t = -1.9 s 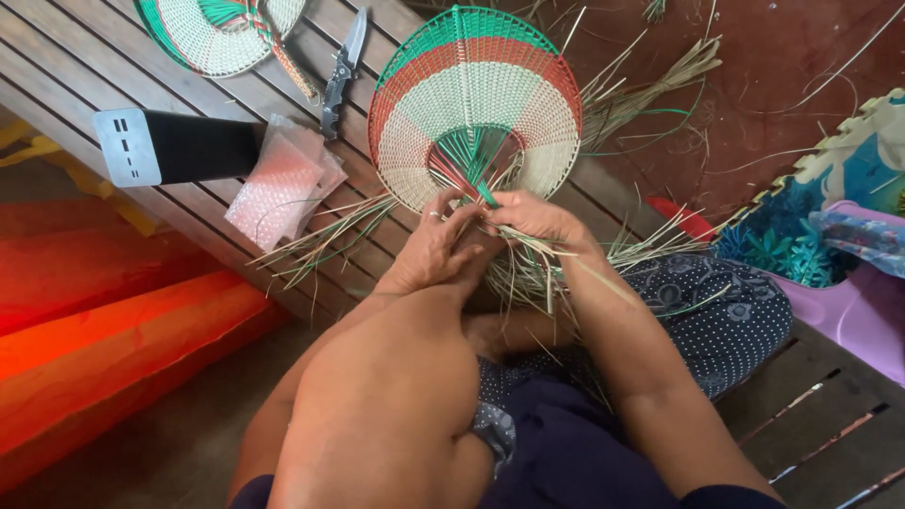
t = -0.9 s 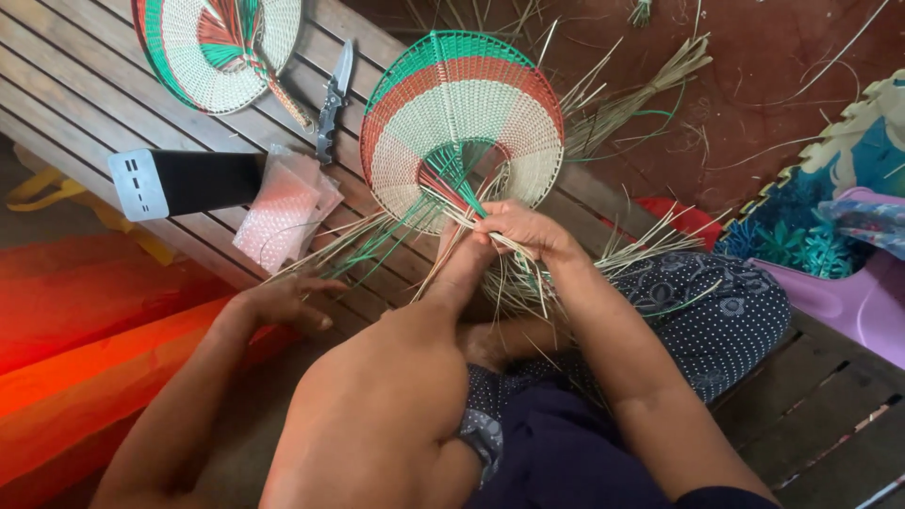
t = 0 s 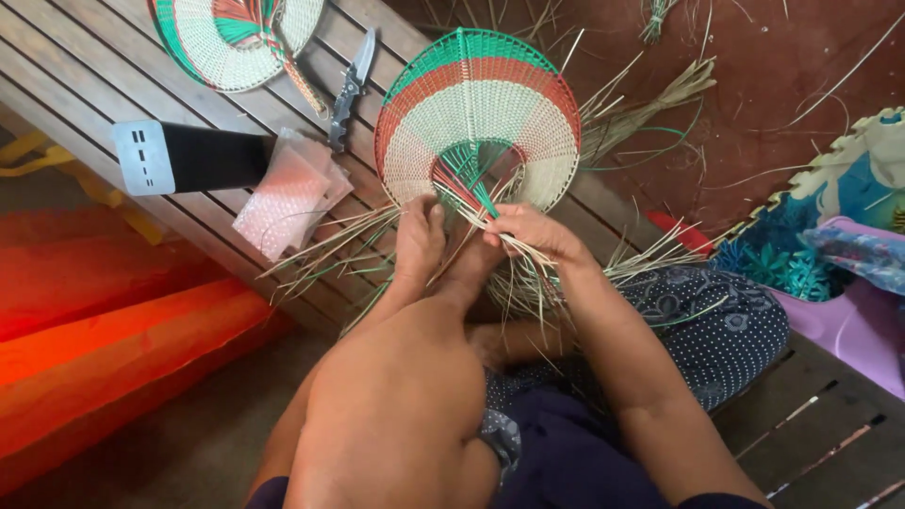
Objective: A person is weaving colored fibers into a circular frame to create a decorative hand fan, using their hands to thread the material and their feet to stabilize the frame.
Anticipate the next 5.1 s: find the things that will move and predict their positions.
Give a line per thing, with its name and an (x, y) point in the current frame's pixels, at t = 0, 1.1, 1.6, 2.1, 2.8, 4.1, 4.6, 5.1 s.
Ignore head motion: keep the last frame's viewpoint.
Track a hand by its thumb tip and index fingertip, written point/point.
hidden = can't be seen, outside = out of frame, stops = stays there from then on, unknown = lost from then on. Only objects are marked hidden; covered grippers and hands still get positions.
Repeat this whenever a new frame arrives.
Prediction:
left hand: (437, 208)/(433, 197) (480, 238)/(472, 240) (472, 226)/(470, 229) (471, 226)/(474, 230) (468, 220)/(468, 220) (470, 222)/(463, 215) (452, 215)/(451, 226) (451, 214)/(450, 208)

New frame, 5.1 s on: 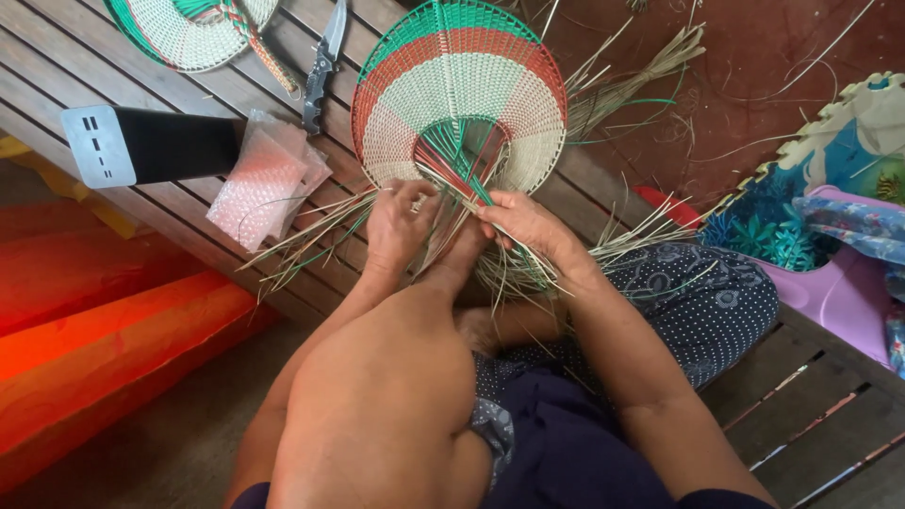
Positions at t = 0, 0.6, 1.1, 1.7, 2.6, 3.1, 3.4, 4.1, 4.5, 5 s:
left hand: (435, 198)/(433, 191) (462, 214)/(451, 212) (438, 206)/(440, 195) (436, 195)/(425, 200) (461, 217)/(457, 220) (452, 204)/(447, 202) (456, 216)/(450, 207) (442, 196)/(442, 206) (451, 205)/(453, 204) (464, 208)/(460, 213)

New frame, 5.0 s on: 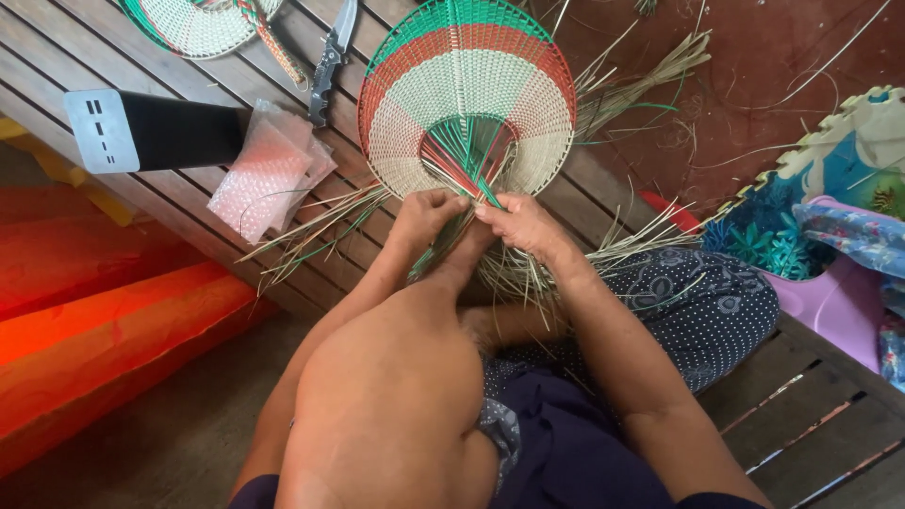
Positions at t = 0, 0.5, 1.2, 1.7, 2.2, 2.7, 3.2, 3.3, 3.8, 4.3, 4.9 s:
unfinished round woven fan with loose fiber ends: (467, 105) (465, 106) (464, 104) (464, 110) (476, 108) (461, 89) (483, 88) (483, 88) (483, 82) (480, 83) (486, 76)
left hand: (469, 206)/(465, 211) (478, 220)/(463, 220) (469, 201)/(463, 206) (472, 194)/(464, 209) (479, 171)/(463, 183) (470, 173)/(459, 182) (476, 182)/(463, 185) (475, 182)/(465, 189) (475, 175)/(463, 196) (478, 179)/(468, 196) (485, 177)/(478, 182)
right hand: (472, 208)/(483, 218) (478, 208)/(484, 220) (482, 212)/(483, 223) (484, 222)/(499, 233) (483, 212)/(490, 231) (493, 196)/(508, 205) (501, 204)/(515, 214) (505, 204)/(519, 214) (520, 285)/(535, 281) (600, 292)/(612, 251) (486, 179)/(493, 176)

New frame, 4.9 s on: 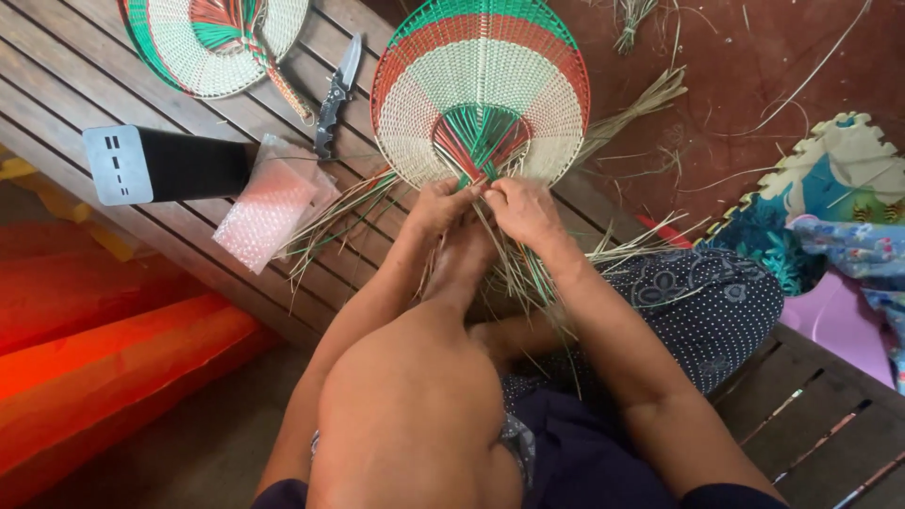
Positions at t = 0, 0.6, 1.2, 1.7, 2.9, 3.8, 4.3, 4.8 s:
left hand: (484, 189)/(478, 196) (480, 194)/(476, 195) (481, 180)/(475, 195) (479, 193)/(472, 200) (479, 181)/(473, 195) (482, 178)/(473, 194) (482, 177)/(469, 193) (493, 172)/(481, 190)
right hand: (486, 193)/(492, 190) (480, 198)/(480, 197) (493, 202)/(488, 203) (471, 170)/(472, 181) (492, 230)/(498, 229) (500, 190)/(508, 195) (490, 179)/(496, 188) (431, 246)/(438, 244)

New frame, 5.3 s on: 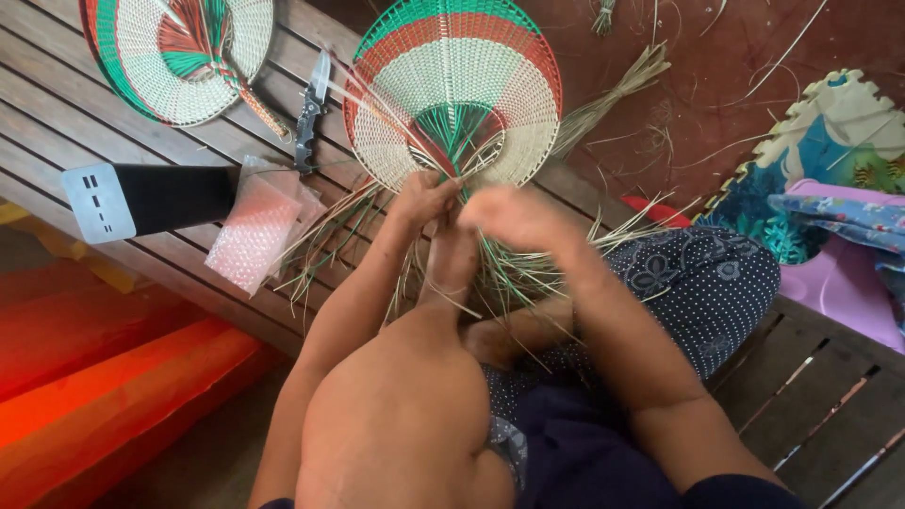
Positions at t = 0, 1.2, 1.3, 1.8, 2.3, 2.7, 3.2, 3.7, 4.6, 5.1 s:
left hand: (461, 182)/(446, 202) (461, 181)/(447, 204) (459, 181)/(446, 202) (458, 185)/(456, 202) (452, 186)/(448, 205) (460, 187)/(452, 199) (461, 176)/(457, 183) (457, 174)/(454, 194) (463, 173)/(446, 189) (462, 176)/(449, 196)
right hand: (464, 221)/(460, 219) (485, 183)/(498, 165) (485, 195)/(489, 171) (423, 167)/(428, 148) (456, 184)/(471, 187) (492, 209)/(471, 210) (460, 187)/(468, 192) (472, 181)/(478, 183) (492, 227)/(504, 242) (628, 248)/(629, 226)

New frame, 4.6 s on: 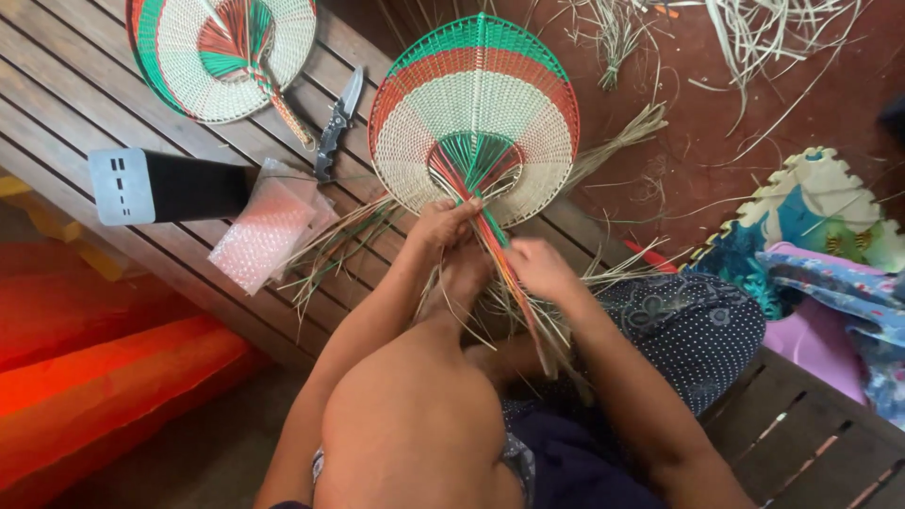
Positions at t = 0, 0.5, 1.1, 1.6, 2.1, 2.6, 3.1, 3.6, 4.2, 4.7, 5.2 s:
left hand: (481, 202)/(462, 215) (478, 204)/(463, 222) (465, 193)/(466, 213) (468, 210)/(462, 220) (470, 212)/(464, 224) (471, 210)/(466, 224) (470, 221)/(462, 233) (467, 217)/(458, 227) (462, 210)/(458, 215) (463, 215)/(459, 225) (397, 290)/(394, 283)
right hand: (503, 255)/(512, 271) (636, 290)/(636, 269) (468, 211)/(479, 218) (483, 221)/(481, 223) (478, 209)/(482, 211) (469, 208)/(472, 223) (475, 210)/(471, 219) (474, 205)/(476, 215) (470, 201)/(468, 208) (465, 208)/(470, 214) (473, 214)/(482, 226)

